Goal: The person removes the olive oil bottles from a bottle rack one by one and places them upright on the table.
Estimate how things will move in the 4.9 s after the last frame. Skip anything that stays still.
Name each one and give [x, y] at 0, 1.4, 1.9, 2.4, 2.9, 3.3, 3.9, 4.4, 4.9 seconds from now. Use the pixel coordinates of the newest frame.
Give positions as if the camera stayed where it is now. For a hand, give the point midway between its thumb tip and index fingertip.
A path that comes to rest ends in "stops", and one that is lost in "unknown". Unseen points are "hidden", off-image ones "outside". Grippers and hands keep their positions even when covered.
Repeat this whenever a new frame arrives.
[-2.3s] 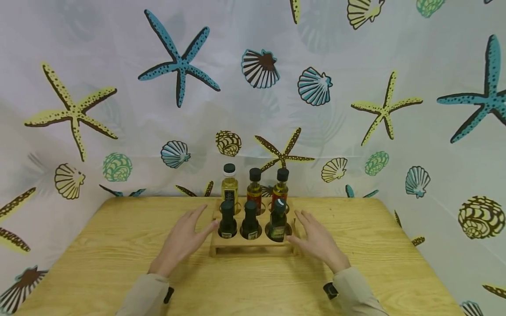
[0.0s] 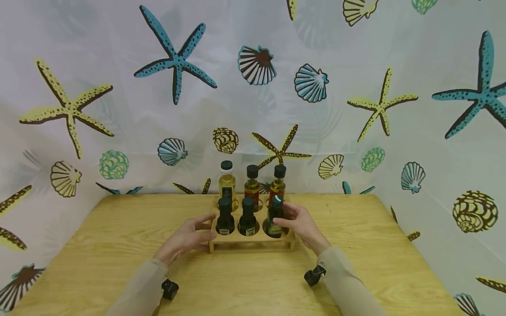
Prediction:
dark green olive oil bottle with green label: [275, 217] [277, 217] [280, 215] [284, 210] [286, 207] [288, 203] [298, 195] [301, 194] [304, 195]
right hand: [260, 205] [259, 206] [263, 201] [270, 196] [270, 195] [273, 190] [282, 181] [285, 180] [288, 181]

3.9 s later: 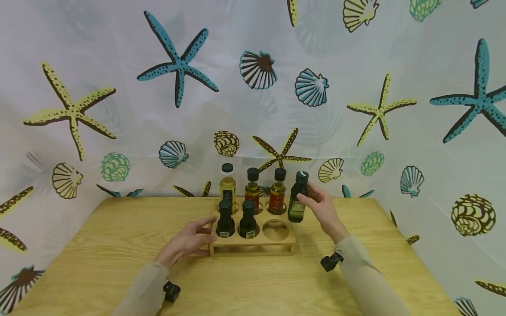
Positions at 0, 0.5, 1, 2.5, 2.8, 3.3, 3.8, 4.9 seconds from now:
right hand: [282, 184] [285, 182] [288, 184] [291, 188] stops

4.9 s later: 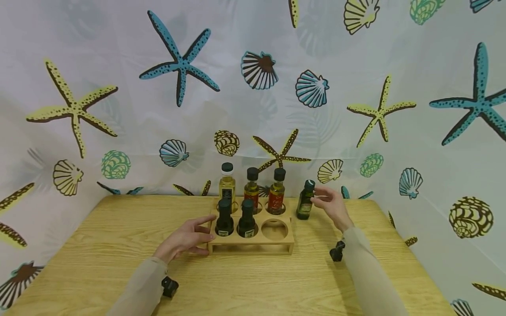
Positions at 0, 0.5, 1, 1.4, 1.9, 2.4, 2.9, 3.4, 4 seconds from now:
right hand: [294, 189] [290, 195] [276, 202] [269, 206] [258, 210] [250, 213] [241, 209] [234, 207] [234, 209]

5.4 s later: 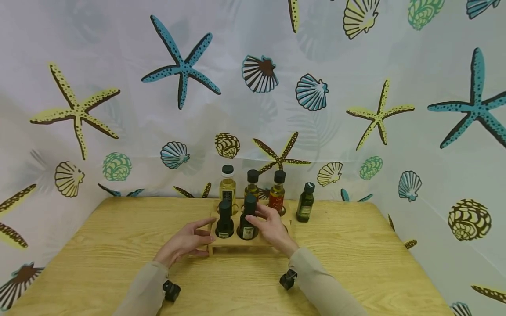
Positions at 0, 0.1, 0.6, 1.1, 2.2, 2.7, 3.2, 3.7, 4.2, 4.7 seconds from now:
dark olive oil bottle with white label: [248, 218] [250, 217] [255, 212] [263, 209] [290, 207] [298, 208] [305, 211] [311, 211] [316, 213] [321, 212]
right hand: [234, 204] [235, 203] [241, 197] [249, 194] [273, 190] [280, 192] [287, 193] [292, 195] [298, 196] unknown

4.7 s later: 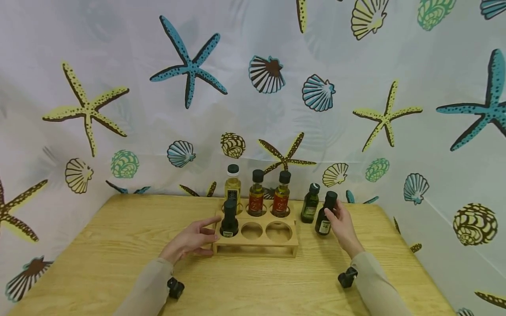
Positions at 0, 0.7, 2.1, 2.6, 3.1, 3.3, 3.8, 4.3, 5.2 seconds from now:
dark olive oil bottle with white label: [325, 213] [331, 211] [334, 207] stops

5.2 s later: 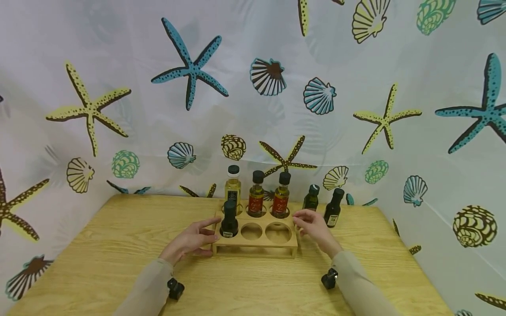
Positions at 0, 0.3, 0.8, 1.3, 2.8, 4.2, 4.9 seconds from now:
right hand: [276, 211] [270, 210] [258, 213] [247, 213] [220, 210] [218, 209] [220, 204]

